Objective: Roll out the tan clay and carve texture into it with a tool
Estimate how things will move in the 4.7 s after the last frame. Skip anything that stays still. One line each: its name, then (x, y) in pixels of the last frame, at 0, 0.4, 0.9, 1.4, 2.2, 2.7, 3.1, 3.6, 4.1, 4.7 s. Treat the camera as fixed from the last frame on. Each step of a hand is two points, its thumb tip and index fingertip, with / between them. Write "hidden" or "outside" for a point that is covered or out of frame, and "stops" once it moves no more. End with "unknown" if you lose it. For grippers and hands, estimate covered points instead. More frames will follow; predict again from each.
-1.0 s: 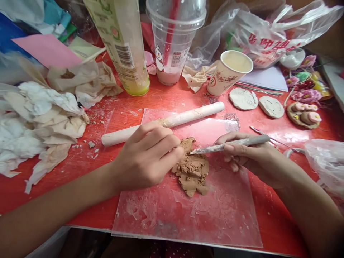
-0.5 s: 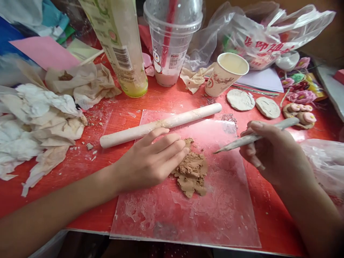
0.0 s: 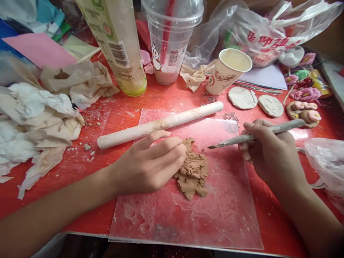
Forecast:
gray clay sculpting tool: (256, 135) (246, 136) (240, 138) (242, 138) (240, 139) (292, 135) (255, 164) (234, 146) (248, 147) (242, 137)
left hand: (176, 162)/(184, 159) (176, 162)/(183, 160) (177, 160)/(186, 157) (174, 153)/(189, 142) (177, 158)/(179, 156) (173, 153)/(175, 151) (172, 152)/(177, 148) (173, 153)/(178, 151) (172, 152)/(179, 149) (172, 152)/(180, 148)
right hand: (242, 125)/(252, 137) (236, 126)/(247, 138) (234, 129)/(239, 141) (233, 129)/(237, 141) (232, 129)/(237, 140) (262, 127)/(263, 120) (231, 148)/(223, 143) (229, 134)/(221, 148) (240, 133)/(230, 143) (254, 126)/(251, 136)

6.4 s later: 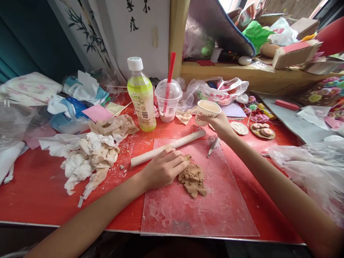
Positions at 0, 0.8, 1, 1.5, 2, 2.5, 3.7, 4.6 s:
gray clay sculpting tool: (214, 145) (214, 145) (214, 145) (214, 145) (214, 145) (214, 145) (229, 153) (244, 138)
white paper cup with red print: (207, 113) (220, 154) (219, 155) (218, 156) (224, 154) (236, 132) (210, 124) (210, 124)
white rolling pin: (169, 147) (169, 147) (169, 147) (169, 147) (169, 147) (166, 140) (164, 135) (164, 135)
left hand: (181, 168)/(188, 164) (179, 163)/(184, 161) (180, 164)/(185, 161) (181, 164)/(185, 162) (178, 161)/(182, 159) (165, 144)/(167, 141) (163, 144)/(168, 134) (186, 180)/(189, 176)
right hand: (200, 117)/(201, 108) (218, 168)/(209, 145) (218, 171)/(207, 148) (218, 173)/(206, 149) (220, 168)/(211, 145) (226, 137)/(227, 121) (227, 148)/(219, 144) (248, 132)/(253, 119)

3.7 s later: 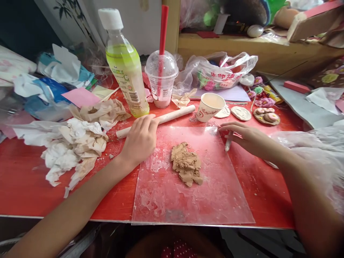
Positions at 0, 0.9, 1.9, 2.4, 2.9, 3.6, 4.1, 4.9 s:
gray clay sculpting tool: (229, 140) (248, 120) (211, 138) (214, 141) (218, 138) (213, 163) (216, 143) (221, 156)
left hand: (155, 131)/(161, 120) (179, 169)/(184, 165) (171, 149)/(175, 145) (172, 151)/(175, 147) (172, 150)/(173, 147) stops
right hand: (227, 134)/(218, 131) (253, 115)/(261, 98) (209, 138)/(217, 143) (209, 138)/(221, 147) (216, 138)/(224, 143) (208, 170)/(223, 174) (214, 141)/(219, 145) (217, 159)/(217, 159)

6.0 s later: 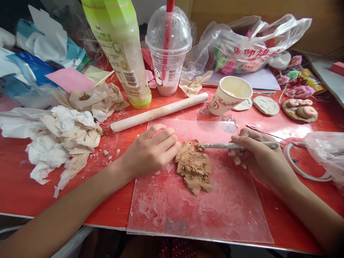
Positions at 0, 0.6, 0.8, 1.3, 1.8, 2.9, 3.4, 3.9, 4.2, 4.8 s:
gray clay sculpting tool: (239, 145) (267, 140) (257, 142) (240, 138) (240, 137) (234, 140) (236, 143) (236, 139) (236, 139) (239, 138)
right hand: (232, 136)/(244, 146) (262, 140)/(250, 140) (248, 138)/(244, 140) (232, 137)/(238, 143) (256, 123)/(231, 136) (241, 138)/(236, 137) (243, 145)/(232, 139) (245, 134)/(240, 140) (240, 133)/(245, 144) (245, 130)/(253, 144)

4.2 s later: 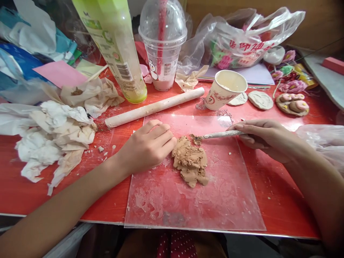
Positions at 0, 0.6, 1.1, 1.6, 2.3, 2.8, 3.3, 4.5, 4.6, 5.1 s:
gray clay sculpting tool: (231, 133) (234, 132) (233, 131) (234, 127) (230, 126) (231, 126) (235, 126) (235, 128) (233, 129) (239, 137)
right hand: (235, 126)/(240, 138) (240, 123)/(247, 138) (235, 124)/(244, 139) (248, 117)/(245, 125) (228, 126)/(226, 129) (230, 123)/(227, 128) (231, 123)/(230, 130) (232, 125)/(230, 129) (230, 127)/(228, 130) (227, 135)/(231, 140)

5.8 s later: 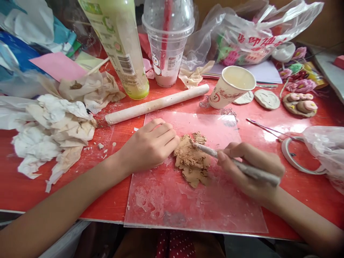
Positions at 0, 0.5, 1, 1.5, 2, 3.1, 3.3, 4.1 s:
gray clay sculpting tool: (234, 163) (244, 139) (237, 134) (238, 131) (240, 129) (243, 128) (244, 128) (238, 135)
right hand: (218, 157)/(227, 166) (232, 132)/(242, 144) (232, 133)/(229, 137) (233, 130)/(231, 133) (238, 127)/(237, 131) (239, 125)/(238, 131) (241, 125)/(240, 131) (241, 138)/(229, 133)

